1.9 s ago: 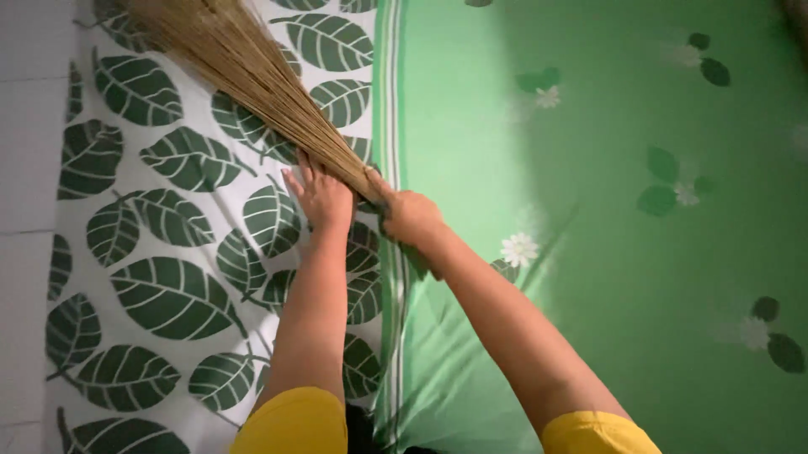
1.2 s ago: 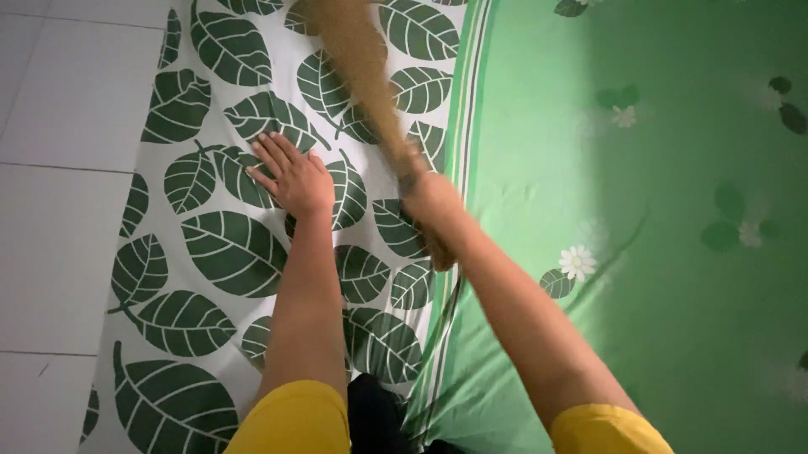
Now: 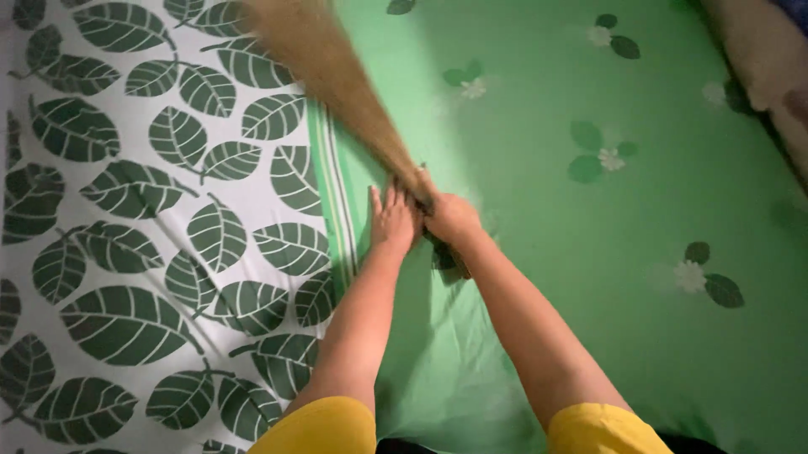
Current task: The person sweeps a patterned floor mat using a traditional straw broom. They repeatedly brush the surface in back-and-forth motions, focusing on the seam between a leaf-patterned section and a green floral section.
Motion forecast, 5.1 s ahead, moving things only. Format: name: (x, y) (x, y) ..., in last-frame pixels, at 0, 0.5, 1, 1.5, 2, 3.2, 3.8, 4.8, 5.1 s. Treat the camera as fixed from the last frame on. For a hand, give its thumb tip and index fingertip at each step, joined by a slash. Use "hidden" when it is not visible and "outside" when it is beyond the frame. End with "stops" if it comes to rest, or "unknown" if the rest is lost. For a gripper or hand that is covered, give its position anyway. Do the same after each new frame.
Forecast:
straw broom: (360, 113) (548, 107) (566, 101) (620, 160) (375, 80) (422, 91) (551, 129) (496, 97) (312, 132)
left hand: (416, 207)/(412, 189) (485, 194)/(473, 175) (528, 212)/(520, 167) (506, 191)/(506, 191) (401, 156)/(374, 127) (419, 176)/(407, 139) (454, 205)/(451, 183) (319, 189)/(289, 170) (318, 192)/(292, 172)
right hand: (429, 215)/(425, 174) (506, 182)/(533, 169) (578, 226)/(594, 212) (581, 226)/(593, 215) (580, 224)/(595, 213) (510, 200)/(526, 184) (486, 207)/(529, 181) (472, 184)/(503, 143) (372, 222)/(372, 200)

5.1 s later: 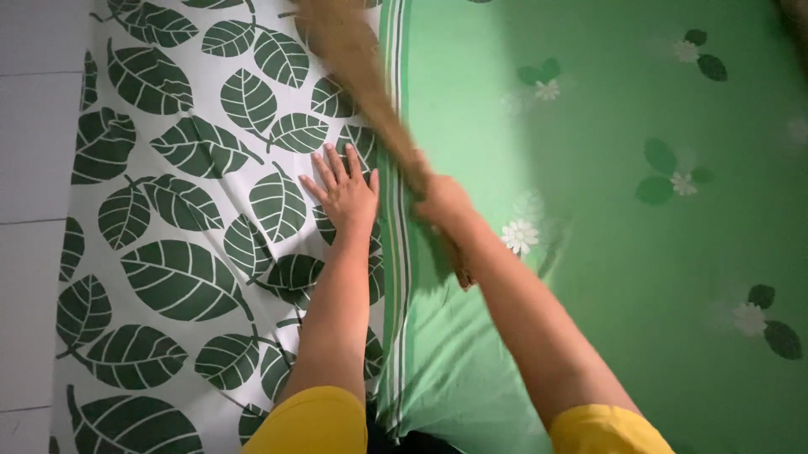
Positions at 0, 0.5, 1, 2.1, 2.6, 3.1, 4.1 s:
straw broom: (376, 111) (519, 101) (442, 104) (401, 107) (590, 147) (369, 83) (453, 105)
left hand: (373, 173)/(349, 149) (374, 171)/(346, 148) (389, 181)/(370, 154) (422, 155)/(398, 151) (484, 244)/(508, 200) (361, 181)/(352, 135) (406, 188)/(417, 148)
right hand: (423, 211)/(424, 189) (510, 204)/(530, 163) (464, 212)/(475, 165) (432, 183)/(426, 165) (560, 184)/(589, 171) (489, 174)/(514, 146) (481, 208)/(498, 184)

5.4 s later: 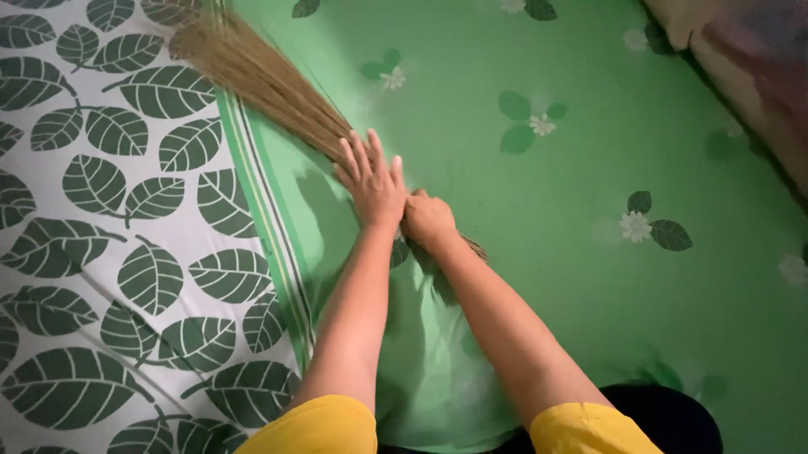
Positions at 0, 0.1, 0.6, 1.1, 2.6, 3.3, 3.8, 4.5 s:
straw broom: (323, 129) (357, 113) (561, 107) (462, 94) (436, 103) (338, 138) (516, 135) (444, 131)
left hand: (397, 162)/(372, 133) (418, 166)/(396, 137) (462, 180)/(446, 154) (466, 171)/(451, 144) (338, 192)/(316, 165) (367, 184)/(341, 156) (404, 218)/(385, 187) (366, 200)/(344, 175)
right hand: (412, 213)/(400, 198) (432, 199)/(425, 185) (531, 189)/(558, 156) (496, 165)/(494, 139) (430, 183)/(450, 139) (398, 216)/(388, 181) (499, 214)/(521, 181) (458, 211)/(469, 169)

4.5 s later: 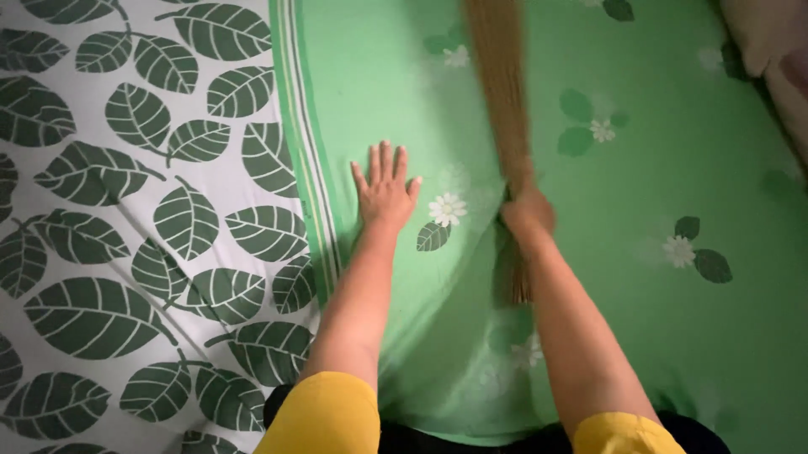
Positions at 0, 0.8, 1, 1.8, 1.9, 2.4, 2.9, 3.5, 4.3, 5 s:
straw broom: (509, 120) (298, 116) (445, 106) (385, 123) (430, 119) (598, 137) (434, 91) (687, 69) (528, 83) (425, 83)
left hand: (414, 178)/(394, 149) (329, 168)/(298, 141) (376, 184)/(354, 153) (423, 204)/(396, 170) (424, 200)/(396, 167) (467, 207)/(447, 171) (472, 210)/(456, 173) (473, 204)/(456, 169) (468, 203)/(453, 171) (358, 170)/(332, 144)
right hand: (508, 204)/(526, 163) (373, 200)/(357, 151) (457, 189)/(464, 159) (440, 215)/(434, 168) (466, 212)/(470, 166) (557, 218)/(590, 187) (485, 180)/(479, 138) (630, 117)/(699, 92) (507, 190)/(534, 148) (461, 181)/(464, 139)

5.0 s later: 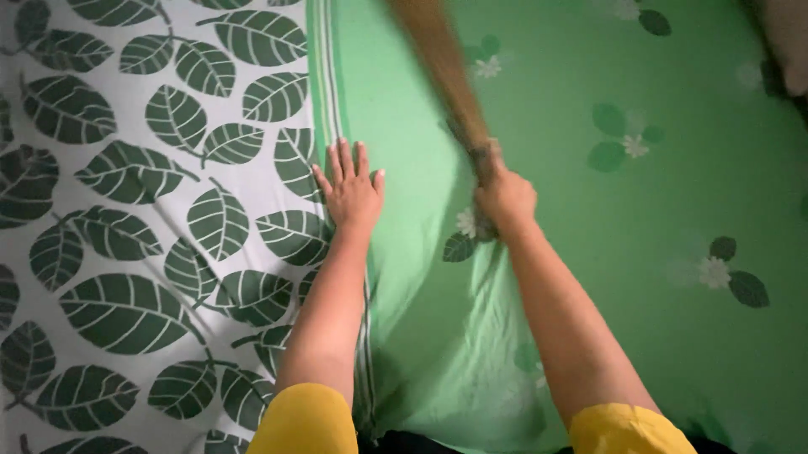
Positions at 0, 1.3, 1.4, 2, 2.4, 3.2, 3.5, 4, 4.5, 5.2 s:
straw broom: (454, 88) (407, 72) (356, 86) (403, 90) (478, 87) (630, 124) (370, 53) (514, 83) (511, 80) (474, 83)
left hand: (382, 173)/(358, 146) (267, 181)/(229, 174) (274, 184)/(237, 175) (374, 187)/(358, 166) (484, 208)/(447, 170) (503, 198)/(513, 175) (399, 154)/(366, 132) (455, 189)/(452, 148) (461, 201)/(457, 155) (419, 183)/(422, 180)
right hand: (486, 188)/(491, 146) (408, 202)/(430, 154) (380, 216)/(394, 164) (428, 210)/(439, 164) (514, 191)/(524, 176) (526, 215)/(543, 196) (528, 215)/(546, 195) (528, 214)/(547, 194) (528, 213)/(547, 194) (418, 177)/(459, 160)

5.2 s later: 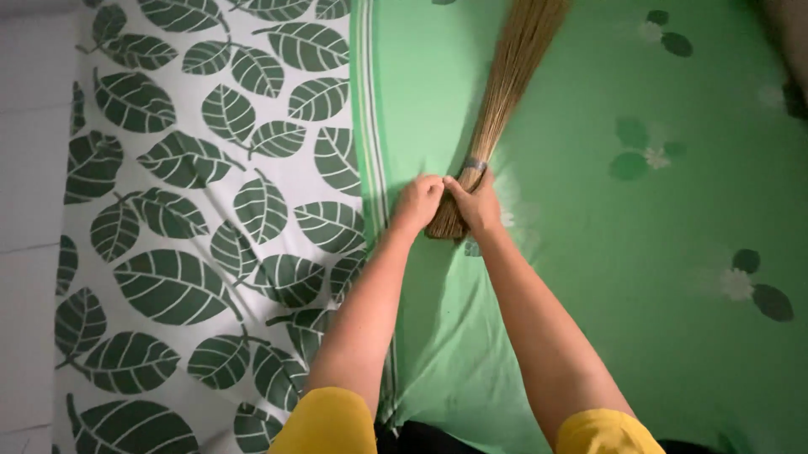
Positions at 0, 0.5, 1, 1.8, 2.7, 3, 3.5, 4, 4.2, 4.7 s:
straw broom: (500, 93) (283, 103) (619, 99) (636, 108) (623, 57) (656, 79) (684, 114) (462, 63) (418, 56) (638, 92)
left hand: (442, 186)/(445, 184) (370, 183)/(346, 163) (478, 204)/(463, 174) (528, 194)/(514, 162) (552, 170)/(543, 133) (550, 171)/(540, 136) (531, 175)/(522, 150) (440, 138)/(431, 117) (433, 143)/(422, 122) (473, 156)/(460, 130)
right hand: (442, 179)/(482, 166) (374, 212)/(367, 160) (558, 203)/(599, 177) (591, 199)/(625, 177) (592, 131)/(623, 114) (587, 149)/(625, 145) (588, 184)/(630, 184) (471, 182)/(490, 143) (455, 177)/(465, 135) (567, 186)/(606, 170)

